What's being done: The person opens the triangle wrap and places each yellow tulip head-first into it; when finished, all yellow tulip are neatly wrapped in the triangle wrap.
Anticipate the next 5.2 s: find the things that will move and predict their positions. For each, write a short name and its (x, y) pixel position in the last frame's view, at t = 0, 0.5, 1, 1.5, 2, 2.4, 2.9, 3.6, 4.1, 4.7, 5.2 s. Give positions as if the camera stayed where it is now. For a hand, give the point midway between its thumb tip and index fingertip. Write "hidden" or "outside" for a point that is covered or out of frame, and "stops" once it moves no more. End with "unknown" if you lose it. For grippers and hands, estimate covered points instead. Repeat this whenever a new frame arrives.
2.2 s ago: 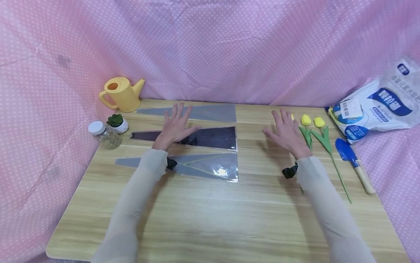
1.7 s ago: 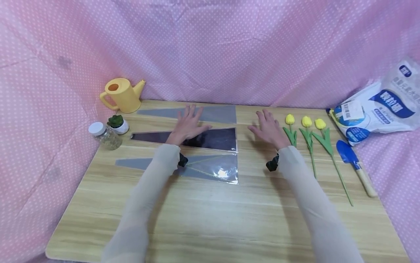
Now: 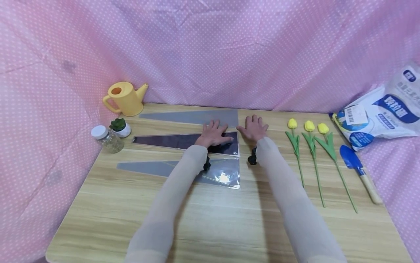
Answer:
gray triangular flower wrap: (199, 118) (198, 118) (196, 118) (196, 119) (197, 119) (196, 119) (195, 120) stops
right hand: (241, 124) (239, 123) (236, 119) (235, 119) (232, 118) (231, 119) (229, 117) (228, 115) (232, 120) (234, 123) (241, 116)

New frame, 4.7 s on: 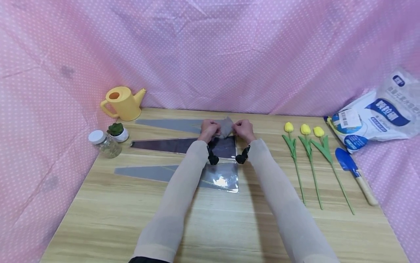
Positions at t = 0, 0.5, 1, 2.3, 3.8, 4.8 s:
right hand: (231, 127) (238, 119) (261, 115) (302, 147) (299, 169) (293, 164)

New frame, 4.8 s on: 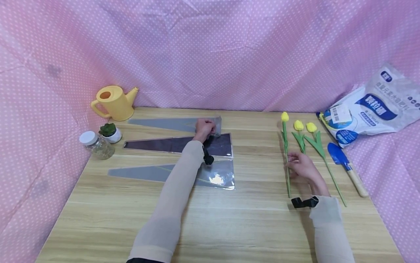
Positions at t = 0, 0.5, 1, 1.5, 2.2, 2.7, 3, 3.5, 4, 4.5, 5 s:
yellow tulip with green stem: (287, 153) (286, 149) (291, 142) (296, 139) (298, 136) (295, 133) (295, 131) (290, 125) (278, 120) (270, 116) (265, 114)
right hand: (287, 160) (285, 156) (285, 147) (287, 143) (286, 136) (284, 133) (284, 130) (277, 124) (265, 120) (257, 115) (252, 114)

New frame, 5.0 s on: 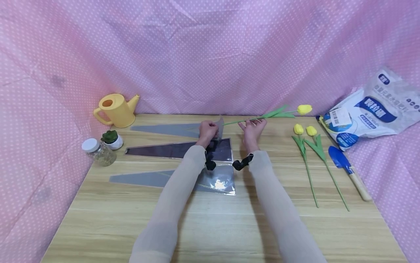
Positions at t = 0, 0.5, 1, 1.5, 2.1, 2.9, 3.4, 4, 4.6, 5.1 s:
yellow tulip with green stem: (261, 118) (258, 118) (251, 117) (247, 118) (243, 120) (234, 122) (230, 123) stops
left hand: (216, 127) (215, 126) (219, 123) (219, 124) (220, 123) (220, 123) (222, 122) stops

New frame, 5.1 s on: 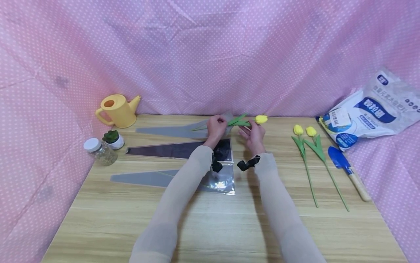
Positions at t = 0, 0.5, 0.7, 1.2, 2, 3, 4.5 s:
gray triangular flower wrap: (192, 131) (192, 130) (193, 130) (195, 130) (209, 129) stops
yellow tulip with green stem: (227, 124) (224, 124) (224, 124) (217, 126) (226, 125) (229, 126) (219, 128)
left hand: (224, 121) (224, 121) (225, 121) (230, 120) (213, 124) (210, 128) (210, 129)
right hand: (248, 120) (245, 120) (245, 120) (240, 121) (252, 121) (256, 123) (260, 121)

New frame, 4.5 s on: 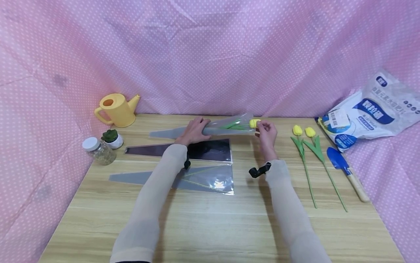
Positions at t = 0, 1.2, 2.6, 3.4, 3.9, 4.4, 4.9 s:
gray triangular flower wrap: (211, 129) (211, 128) (194, 126) stops
yellow tulip with green stem: (219, 128) (202, 128) (186, 127) stops
left hand: (209, 129) (209, 127) (192, 126) (191, 120) (195, 129) (206, 147) (215, 160)
right hand: (260, 122) (250, 120) (232, 133) (242, 132) (247, 138) (244, 148) (237, 151)

